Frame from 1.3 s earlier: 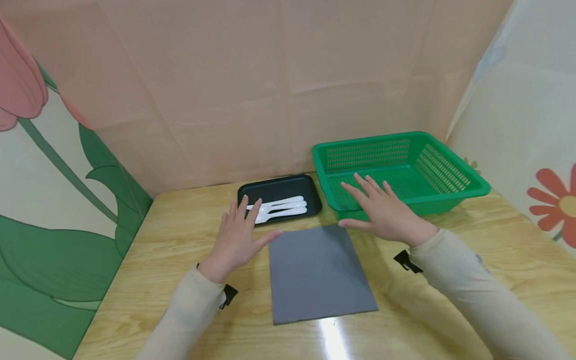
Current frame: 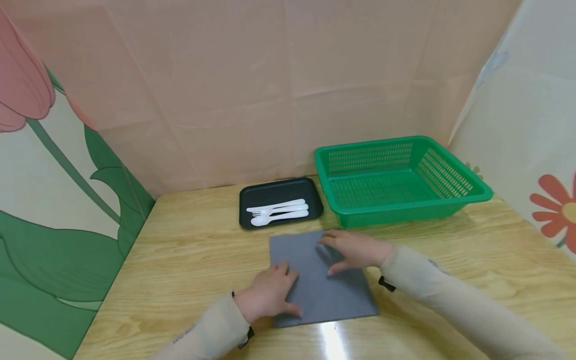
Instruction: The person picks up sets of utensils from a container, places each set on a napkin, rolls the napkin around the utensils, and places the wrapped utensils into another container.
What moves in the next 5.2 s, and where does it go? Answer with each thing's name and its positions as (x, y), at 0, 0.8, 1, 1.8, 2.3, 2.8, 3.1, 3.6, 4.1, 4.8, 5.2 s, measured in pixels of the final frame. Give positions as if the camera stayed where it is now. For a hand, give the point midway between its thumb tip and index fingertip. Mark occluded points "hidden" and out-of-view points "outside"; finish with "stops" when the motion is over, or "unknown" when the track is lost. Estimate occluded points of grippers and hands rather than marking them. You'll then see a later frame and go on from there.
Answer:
left hand: (310, 295) (311, 299) (310, 300) (310, 300) (309, 299) (307, 298) (306, 298) (303, 296) (301, 295) (299, 293) (297, 291)

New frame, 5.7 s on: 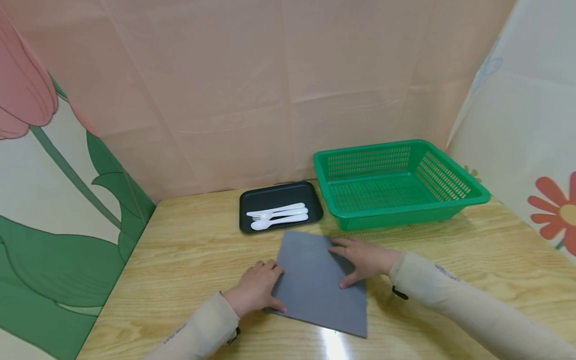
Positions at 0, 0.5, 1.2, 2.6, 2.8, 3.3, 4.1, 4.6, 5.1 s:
right hand: (345, 267) (347, 269) (351, 271) (356, 276) (357, 276) (358, 278) (360, 279) stops

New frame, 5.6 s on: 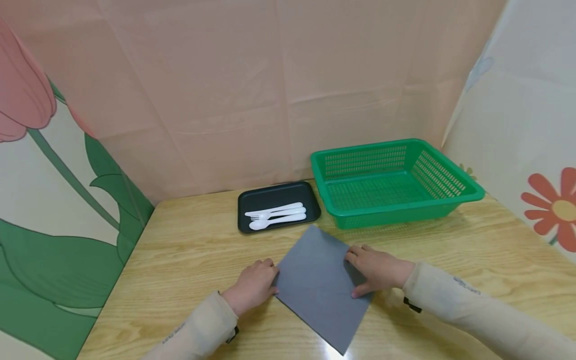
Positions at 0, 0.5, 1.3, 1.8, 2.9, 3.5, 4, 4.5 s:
right hand: (359, 279) (359, 279) (360, 279) (360, 279) (356, 273) (341, 259) (324, 244) (308, 234)

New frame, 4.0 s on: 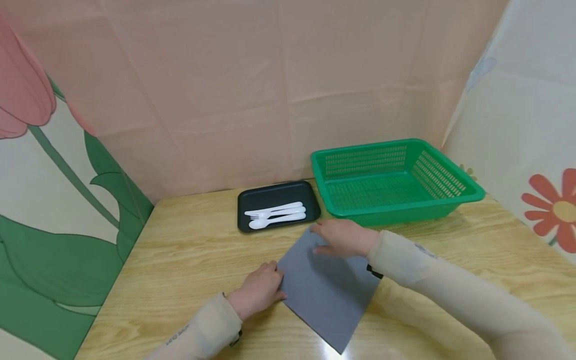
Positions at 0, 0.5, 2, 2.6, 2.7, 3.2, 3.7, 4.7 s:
right hand: (324, 243) (308, 233) (298, 219) (297, 221) (297, 221) (298, 221) (298, 220) (298, 215)

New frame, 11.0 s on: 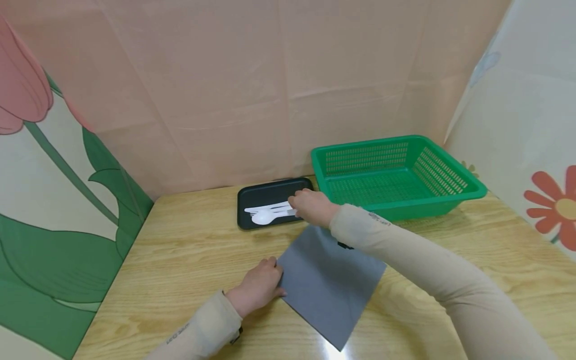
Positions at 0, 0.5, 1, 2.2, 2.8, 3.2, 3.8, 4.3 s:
white plastic spoon: (278, 215) (280, 217) (282, 218) (285, 221) (286, 222) (287, 223) (291, 227) (294, 229)
right hand: (306, 215) (308, 216) (310, 218) (314, 222) (315, 225) (316, 227) (320, 230) (322, 233)

